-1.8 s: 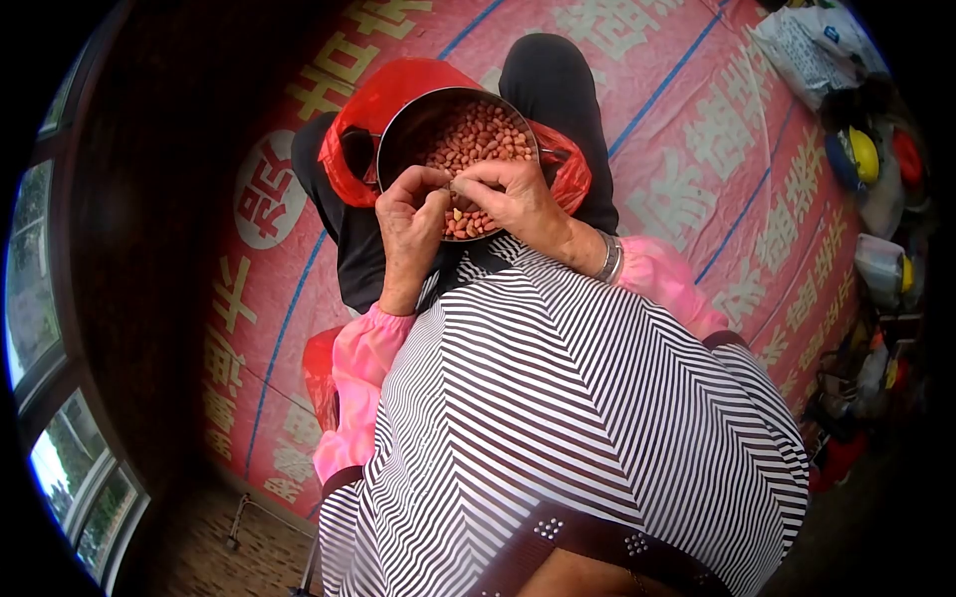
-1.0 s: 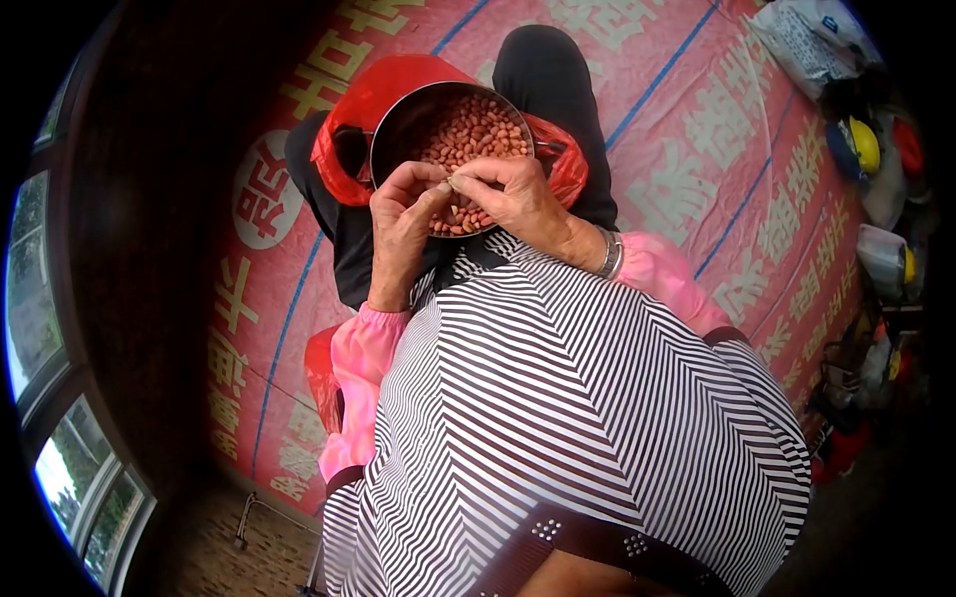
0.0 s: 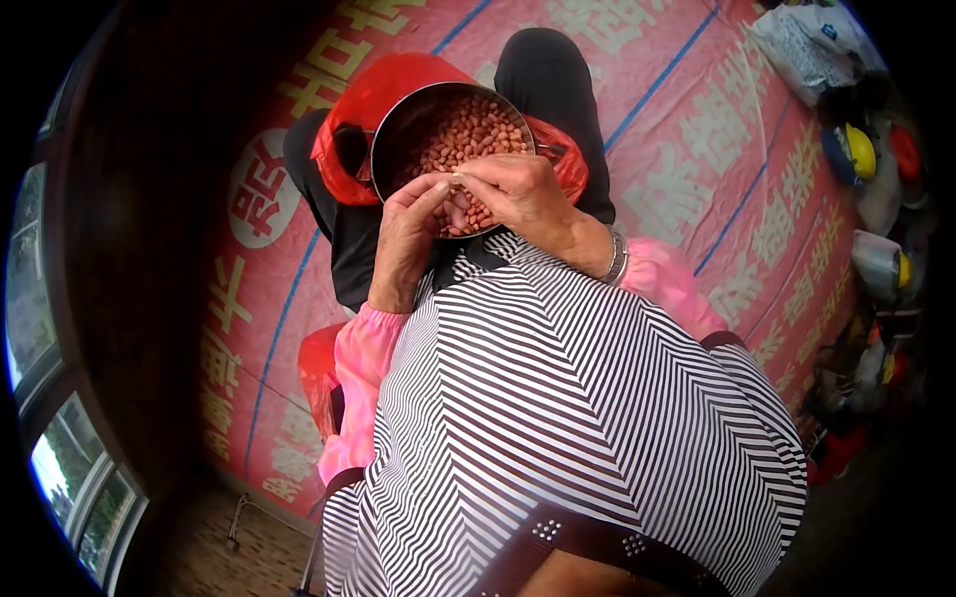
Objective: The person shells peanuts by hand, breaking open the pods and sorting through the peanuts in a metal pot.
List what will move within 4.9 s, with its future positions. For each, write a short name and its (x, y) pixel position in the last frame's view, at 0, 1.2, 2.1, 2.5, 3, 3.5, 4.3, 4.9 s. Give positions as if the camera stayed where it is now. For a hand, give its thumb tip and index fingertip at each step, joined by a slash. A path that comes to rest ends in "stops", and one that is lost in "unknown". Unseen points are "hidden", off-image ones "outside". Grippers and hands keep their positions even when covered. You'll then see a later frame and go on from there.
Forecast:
left hand: (443, 184)/(459, 182) (448, 182)/(454, 188) (450, 186)/(442, 193) (439, 182)/(449, 184) (452, 184)/(463, 186) (463, 185)/(475, 181) (445, 185)/(455, 199) (449, 186)/(461, 197)
right hand: (466, 183)/(460, 172) (472, 188)/(468, 189) (488, 175)/(475, 187) (489, 179)/(480, 188) (482, 191)/(473, 194) (481, 193)/(473, 198) (463, 193)/(458, 187) (476, 177)/(465, 187)

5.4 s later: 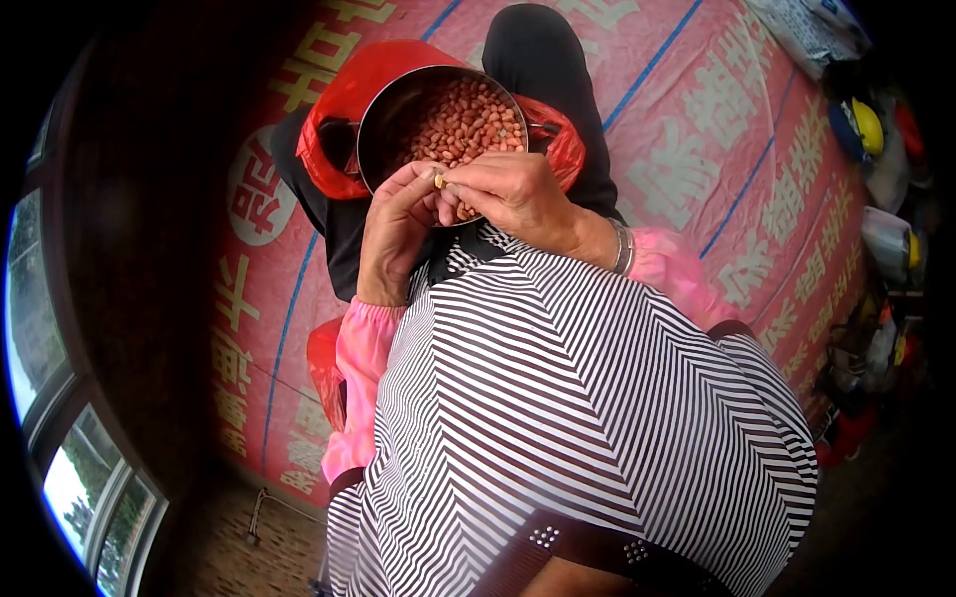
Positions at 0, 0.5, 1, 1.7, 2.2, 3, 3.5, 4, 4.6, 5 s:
left hand: (427, 171)/(443, 173) (436, 173)/(451, 177) (437, 166)/(446, 170) (427, 166)/(444, 165) (339, 96)/(352, 91) (456, 203)/(447, 198) (451, 208)/(444, 199) (451, 209)/(444, 206) (451, 161)/(461, 173) (469, 157)/(479, 179)
right hand: (459, 188)/(458, 192) (460, 192)/(452, 181) (457, 186)/(456, 188) (452, 210)/(445, 192) (472, 166)/(463, 144) (508, 143)/(507, 127) (516, 145)/(514, 128) (559, 112)/(558, 98) (483, 173)/(476, 146) (482, 174)/(476, 157)

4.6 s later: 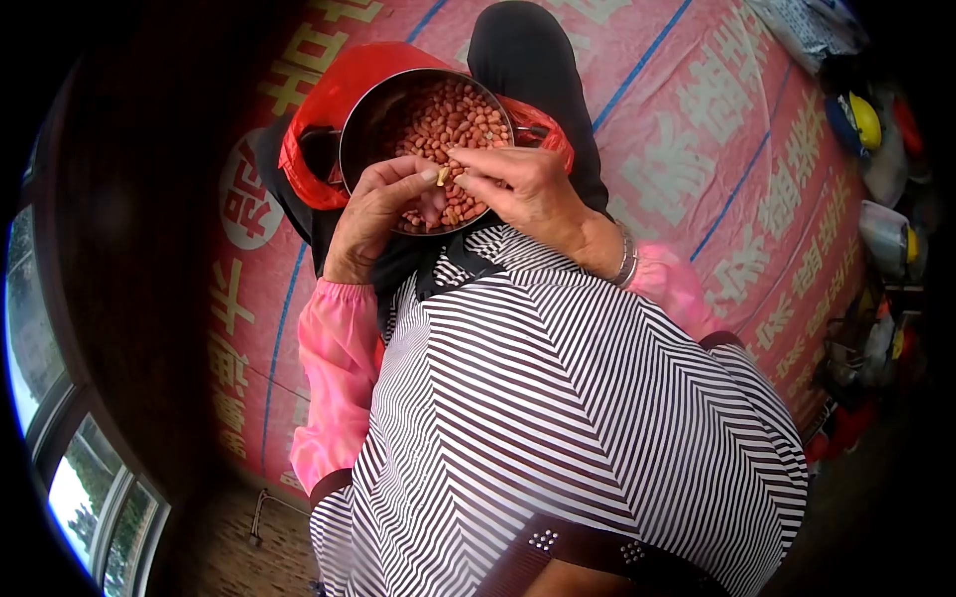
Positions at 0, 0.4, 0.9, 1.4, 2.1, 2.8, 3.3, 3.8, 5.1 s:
peanut pod: (444, 175) (455, 171) (458, 169) (455, 191) (457, 178) (450, 178) (455, 194) stops
left hand: (433, 169)/(444, 180) (451, 165)/(462, 187) (454, 168)/(471, 186) (448, 178)/(458, 197) (450, 172)/(459, 196) (440, 176)/(454, 196) (455, 203)/(461, 195) (452, 199)/(459, 198) (428, 185)/(428, 182)
right hand: (466, 181)/(458, 154) (466, 182)/(459, 164) (470, 178)/(461, 164) (461, 200)/(454, 198) (460, 188)/(468, 192) (456, 186)/(459, 187) (461, 194)/(476, 198) (460, 198)/(477, 200) (460, 187)/(459, 200)

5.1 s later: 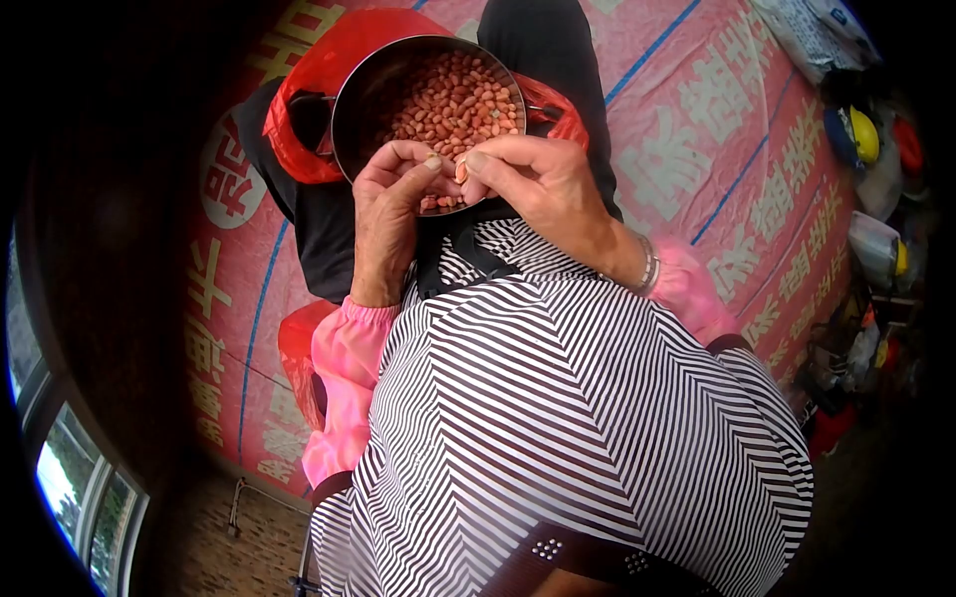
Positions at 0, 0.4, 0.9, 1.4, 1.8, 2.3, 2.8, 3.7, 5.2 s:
left hand: (431, 159)/(432, 156) (439, 166)/(439, 161) (334, 76)/(331, 68) (398, 61)/(401, 48) (496, 115)/(496, 109) (442, 88)/(443, 80) (331, 62)/(326, 47) (466, 189)/(471, 183) (476, 125)/(471, 121)
right hand: (473, 162)/(470, 177) (477, 153)/(493, 160) (509, 130)/(505, 114) (548, 110)/(542, 95) (547, 112)/(542, 97) (548, 113)/(541, 98) (543, 117)/(538, 102) stops

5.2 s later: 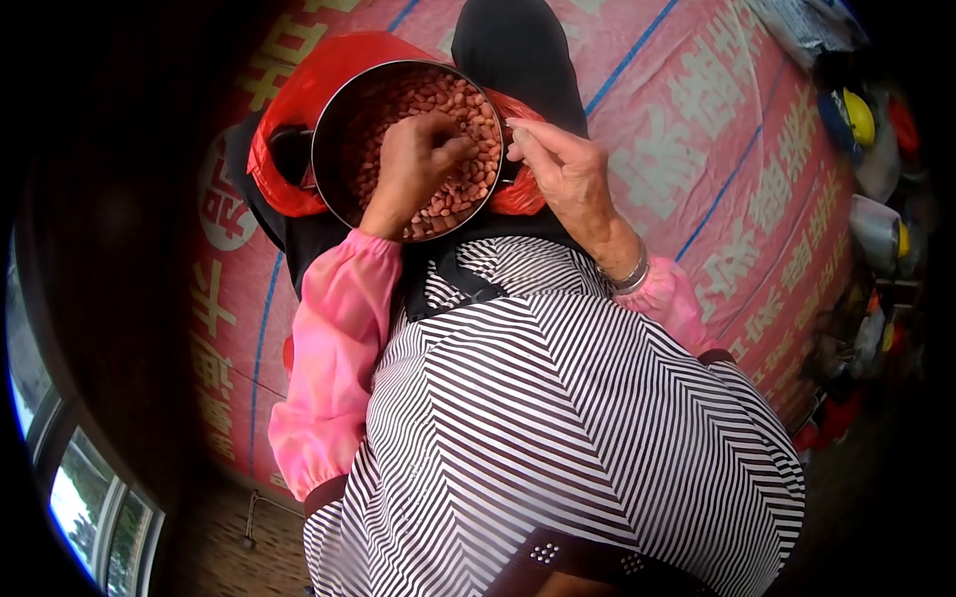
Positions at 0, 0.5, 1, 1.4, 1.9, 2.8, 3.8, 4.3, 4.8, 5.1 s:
pink peanut kernel: hidden hidden (460, 140) (455, 157) (468, 172) (467, 185) stops
left hand: (462, 144)/(457, 140) (455, 145)/(453, 130) (453, 134)/(464, 139) (441, 154)/(465, 147) (462, 175)/(462, 159) (464, 192)/(470, 183) (457, 190)/(465, 184) (456, 195)/(467, 182) (453, 188)/(466, 184) (452, 188)/(465, 184)
right hand: (519, 136)/(514, 120) (517, 136)/(512, 122) (516, 140)/(510, 124) (492, 159)/(486, 136) (481, 175)/(473, 155) (478, 178)/(463, 173) stops

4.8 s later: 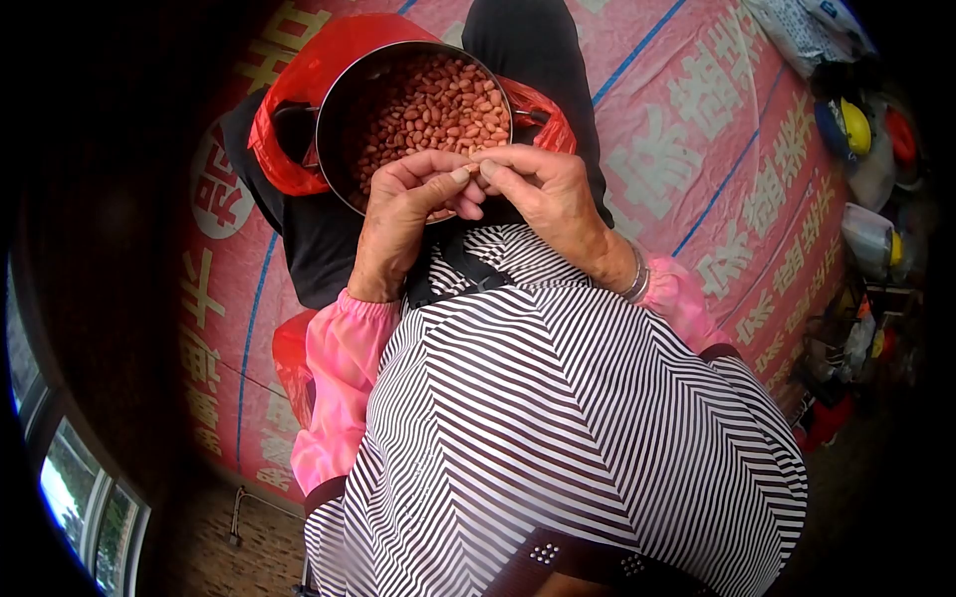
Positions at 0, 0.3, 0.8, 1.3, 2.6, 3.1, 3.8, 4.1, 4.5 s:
left hand: (462, 171)/(476, 167) (461, 171)/(475, 167) (329, 43)/(337, 29) (422, 124)/(421, 109) (469, 177)/(465, 176) (318, 52)/(317, 37) (408, 165)/(405, 164) (390, 147)/(391, 144) (408, 169)/(403, 168)
right hand: (488, 168)/(473, 162) (488, 169)/(473, 160) (494, 161)/(479, 150) (527, 131)/(513, 122) (528, 136)/(513, 127) stops

